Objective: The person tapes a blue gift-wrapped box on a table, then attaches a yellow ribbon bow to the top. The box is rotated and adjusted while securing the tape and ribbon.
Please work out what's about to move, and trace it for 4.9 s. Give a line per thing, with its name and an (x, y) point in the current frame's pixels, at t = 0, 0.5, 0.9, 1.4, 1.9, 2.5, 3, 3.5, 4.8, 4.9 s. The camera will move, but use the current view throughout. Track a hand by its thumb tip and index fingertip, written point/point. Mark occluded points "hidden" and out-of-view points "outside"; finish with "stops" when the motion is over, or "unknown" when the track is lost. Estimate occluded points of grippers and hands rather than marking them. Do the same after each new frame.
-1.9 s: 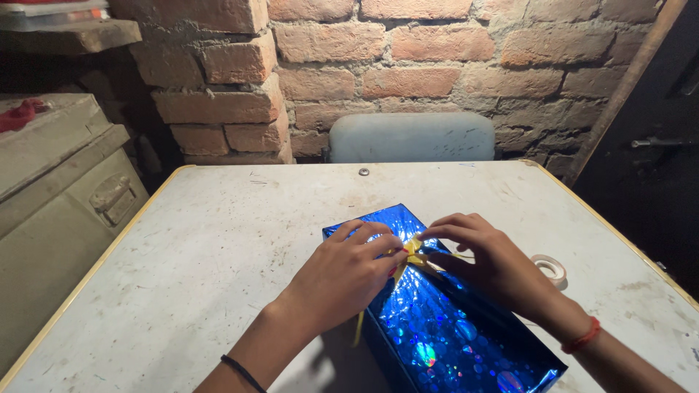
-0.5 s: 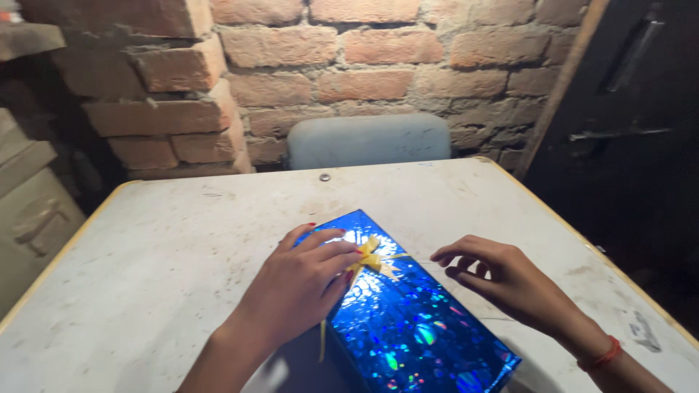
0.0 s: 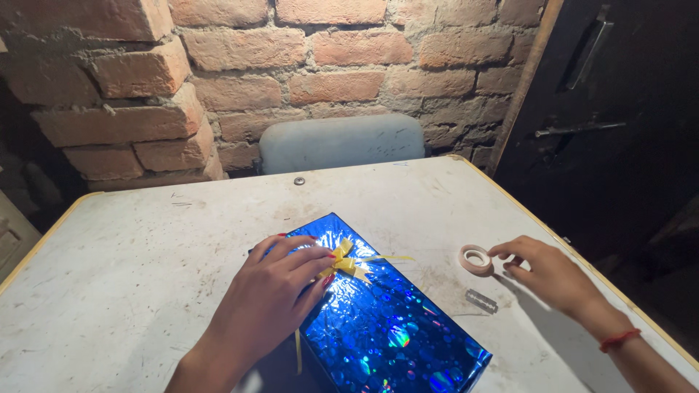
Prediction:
roll of clear tape: (476, 260) (446, 238) (355, 224) (341, 226) (341, 227) (336, 222) (336, 229) (339, 229) (338, 256) (338, 258)
yellow ribbon bow: (344, 261) (335, 261) (326, 254) (324, 257) (331, 256) (332, 250) (331, 249) (344, 247) (328, 245) (328, 245)
left hand: (329, 284)/(332, 264) (330, 283)/(331, 262) (330, 282)/(330, 261) (331, 282)/(330, 262) (332, 281)/(333, 257) (333, 285)/(332, 262) (332, 280)/(330, 255) (333, 259)/(313, 216) (326, 261)/(322, 233) (324, 259)/(321, 236)
right hand: (497, 268)/(490, 256) (451, 251)/(452, 242) (375, 241)/(370, 235) (362, 242)/(356, 231) (365, 240)/(359, 229) (365, 234)/(356, 223) (359, 241)/(351, 229) (361, 237)/(351, 226) (371, 241)/(346, 236) (371, 255)/(347, 236)

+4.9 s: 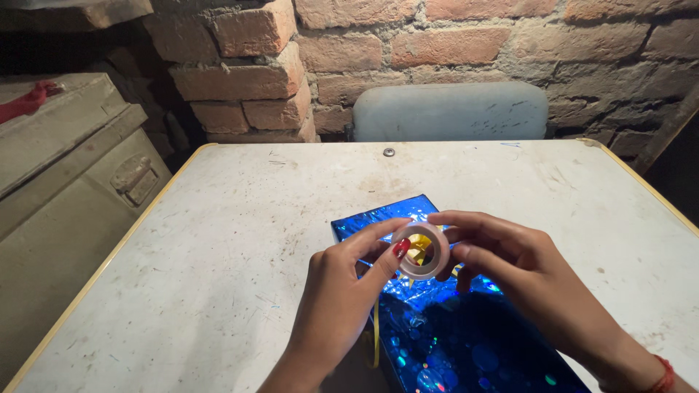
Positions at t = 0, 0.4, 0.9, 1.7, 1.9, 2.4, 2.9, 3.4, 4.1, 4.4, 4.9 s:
roll of clear tape: (421, 251) (416, 256) (417, 264) (428, 257) (427, 263) (420, 273) (422, 281) (426, 285) (431, 291) (432, 302) (425, 300)
left hand: (405, 248)/(404, 220) (401, 254)/(399, 218) (389, 246)/(397, 236) (403, 276)/(400, 244) (410, 281)/(407, 252) (414, 289)/(407, 263) (408, 287)/(410, 255) (408, 290)/(410, 256) (415, 297)/(408, 256) (404, 295)/(426, 256) (403, 291)/(421, 250)
right hand: (459, 253)/(434, 225) (447, 288)/(429, 229) (449, 285)/(432, 251) (458, 277)/(441, 253) (458, 285)/(444, 243) (454, 290)/(438, 262) (449, 304)/(443, 280) (453, 304)/(452, 291) (466, 300)/(465, 292) (461, 309)/(461, 308) (452, 313)/(446, 311)

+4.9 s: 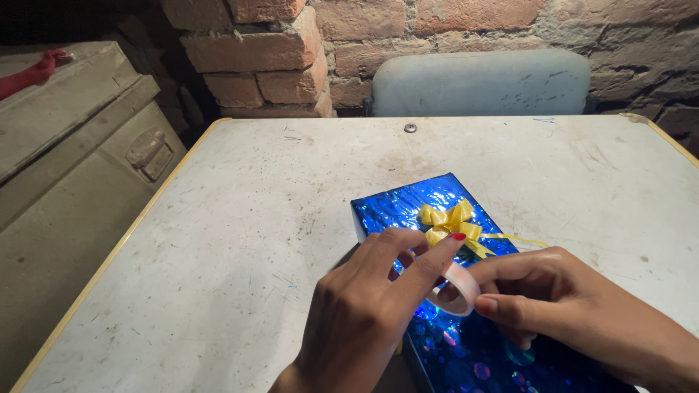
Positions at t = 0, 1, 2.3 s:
roll of clear tape: (451, 288) (457, 289) (446, 273)
left hand: (429, 279)/(453, 236) (440, 278)/(463, 241) (448, 284)/(430, 266)
right hand: (477, 302)/(469, 299) (477, 291)/(478, 306) (485, 273)/(469, 260)

